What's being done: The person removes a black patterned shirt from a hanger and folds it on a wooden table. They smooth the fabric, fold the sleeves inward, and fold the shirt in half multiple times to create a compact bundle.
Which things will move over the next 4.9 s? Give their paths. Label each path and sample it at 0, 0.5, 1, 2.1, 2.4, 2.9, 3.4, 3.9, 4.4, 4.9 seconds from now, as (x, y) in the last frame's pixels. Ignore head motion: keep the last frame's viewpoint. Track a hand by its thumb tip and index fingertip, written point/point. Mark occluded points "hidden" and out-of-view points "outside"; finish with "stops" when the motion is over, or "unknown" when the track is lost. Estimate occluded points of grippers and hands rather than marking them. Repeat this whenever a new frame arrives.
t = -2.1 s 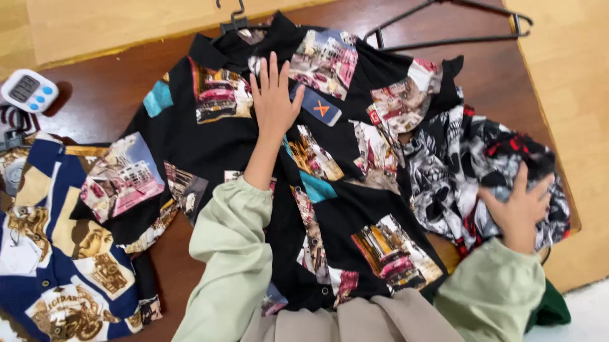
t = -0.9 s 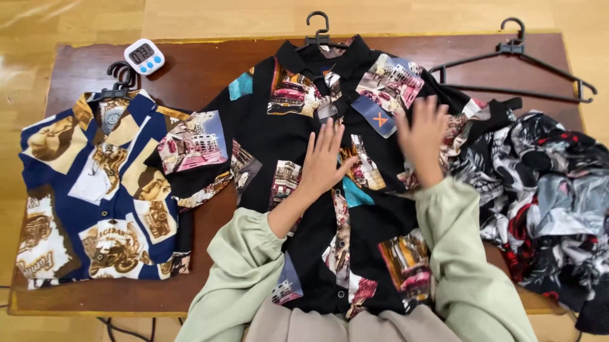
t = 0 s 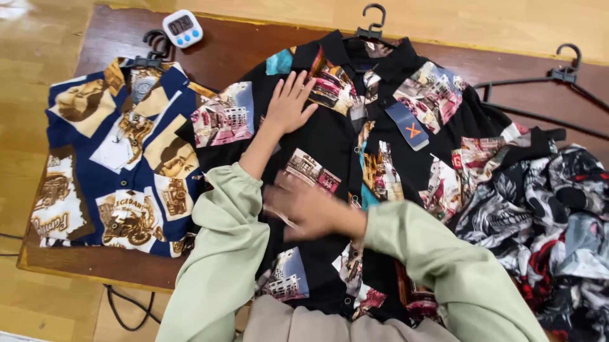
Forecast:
black shirt with photo prints: (347, 176) (349, 173) (353, 175) (349, 169) (346, 175) (346, 179) (346, 192) (350, 196) (355, 197) (356, 202)
black plastic hanger: (369, 35) (369, 35) (369, 35) (369, 35) (369, 35) (370, 40) (366, 65) (370, 66) (409, 55) (397, 54)
left hand: (316, 106)/(313, 79) (316, 104)/(313, 76) (231, 95)/(216, 77) (278, 112)/(254, 87) (285, 54)/(286, 40) (291, 62)/(293, 54) (302, 98)/(304, 55) (312, 95)/(314, 77) (299, 104)/(297, 77) (336, 86)/(339, 65)
right hand: (283, 240)/(261, 205) (284, 178)/(278, 144) (295, 183)/(290, 164) (306, 162)/(305, 138) (317, 152)/(312, 141) (422, 100)/(450, 73) (425, 88)/(430, 73) (425, 95)/(428, 80) (461, 90)/(470, 71) (473, 109)/(471, 84)

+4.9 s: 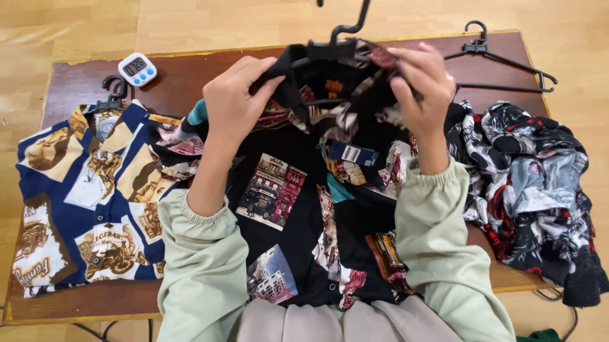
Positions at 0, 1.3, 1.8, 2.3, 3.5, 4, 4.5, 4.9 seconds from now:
black shirt with photo prints: (319, 176) (314, 173) (312, 171) (313, 169) (318, 198) (326, 205) (325, 201) (322, 211)
black plastic hanger: (332, 50) hidden hidden (417, 33) (409, 111) (391, 105) (362, 110) (320, 137)
left hand: (279, 77)/(277, 58) (153, 133)/(161, 117) (203, 101)/(205, 89) (166, 143)/(165, 132) (173, 108)/(177, 106) (299, 130)/(306, 74) (271, 156)/(302, 111) (242, 167)/(267, 126)

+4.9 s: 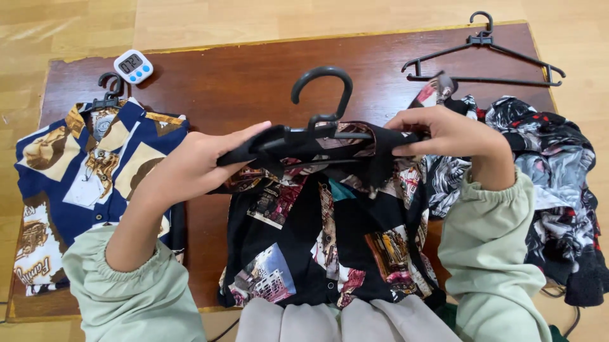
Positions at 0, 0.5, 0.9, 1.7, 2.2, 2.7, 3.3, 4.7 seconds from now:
black shirt with photo prints: (324, 209) (322, 211) (326, 223) (320, 235) (301, 212) (322, 92) (317, 120) (301, 132)
black plastic hanger: (322, 133) (292, 160) (330, 169) (303, 191) (275, 136) (195, 120) (152, 111) (128, 131)
left hand: (242, 165)/(267, 123) (215, 193)/(241, 143) (261, 189)/(305, 144) (291, 196)/(318, 160) (272, 151)/(276, 135) (164, 92)/(155, 74) (169, 84)/(178, 98) (182, 181)/(163, 172)
right hand: (401, 154)/(384, 140) (466, 132)/(446, 114) (384, 167)/(364, 169) (329, 197)/(315, 189) (393, 134)/(326, 150) (381, 149)/(387, 142) (421, 153)/(407, 142) (443, 173)/(439, 165)

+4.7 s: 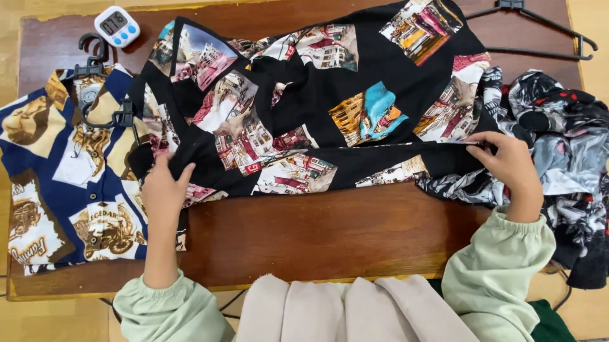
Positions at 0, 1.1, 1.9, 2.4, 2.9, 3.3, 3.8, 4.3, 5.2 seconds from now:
black shirt with photo prints: (314, 109) (320, 102) (312, 101) (302, 98) (307, 102) (305, 107) (295, 106) (297, 122) (304, 121)
black plastic hanger: (126, 118) (126, 118) (130, 111) (115, 120) (118, 121) (104, 123) (105, 128) (100, 130) (118, 114)
left hand: (191, 167)/(170, 158) (229, 156)/(213, 135) (141, 148)/(126, 150) (130, 140)/(139, 142) (133, 141)/(142, 145) (125, 149)/(129, 148) (124, 152)/(131, 152) (122, 161)/(130, 157) (200, 211)/(207, 207)
right hand: (474, 151)/(471, 141) (374, 135)/(379, 113) (502, 86)/(521, 77) (462, 56)/(483, 50) (395, 61)/(406, 42) (516, 54)/(549, 31) (457, 47)/(509, 36) (474, 118)/(492, 126) (458, 163)/(449, 155)

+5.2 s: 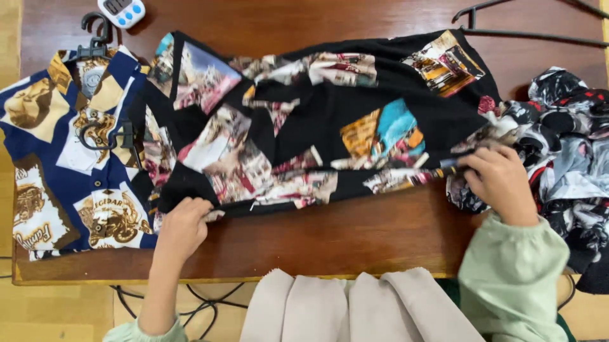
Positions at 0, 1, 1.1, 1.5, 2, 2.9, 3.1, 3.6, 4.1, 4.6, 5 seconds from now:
black shirt with photo prints: (309, 123) (295, 112) (297, 115) (302, 98) (300, 98) (304, 104) (306, 103) (308, 101) (308, 93) (295, 83) (300, 81)
left hand: (202, 216)/(209, 213) (123, 17)/(147, 27) (133, 5)/(154, 11) outside (134, 49)/(126, 49) (242, 60)/(228, 46) (257, 59)/(258, 46) (263, 29)/outside (305, 67)/(293, 35) (281, 47)/(255, 20) (278, 47)/(254, 21)
right hand: (471, 171)/(462, 162) (409, 19)/(415, 5) (406, 34)/(411, 19) outside (456, 2)/outside (323, 51)/(332, 29) (334, 33)/(342, 21) (345, 17)/outside (303, 48)/(305, 21) outside outside

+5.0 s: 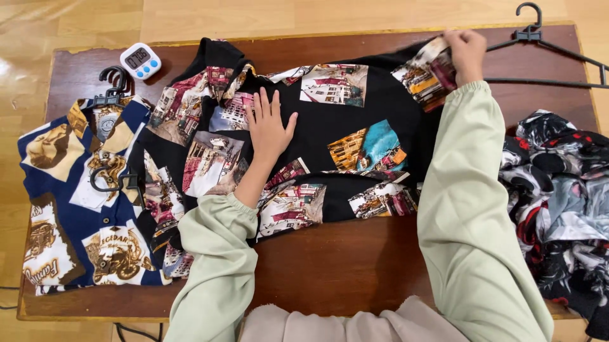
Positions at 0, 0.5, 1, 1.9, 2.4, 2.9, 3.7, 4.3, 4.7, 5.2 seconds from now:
black shirt with photo prints: (314, 143) (314, 146) (309, 148) (320, 161) (323, 164) (320, 177) (319, 177) (332, 174) (328, 170) (329, 163)
left hand: (294, 114)/(273, 91) (294, 116)/(272, 93) (274, 180)/(262, 146) (188, 209)/(185, 209) (195, 249)/(184, 240) (190, 259)/(182, 249) (188, 210)/(185, 203) (267, 230)/(235, 204) (262, 227)/(231, 204) (260, 231)/(249, 209)
right hand: (447, 32)/(446, 38) (449, 51)/(457, 28) (411, 162)/(409, 148) (463, 221)/(456, 188) (483, 203)/(490, 176) (501, 238)/(496, 222) (466, 211)/(473, 203) (371, 218)/(379, 186) (261, 165)/(253, 141) (248, 137)/(252, 130)

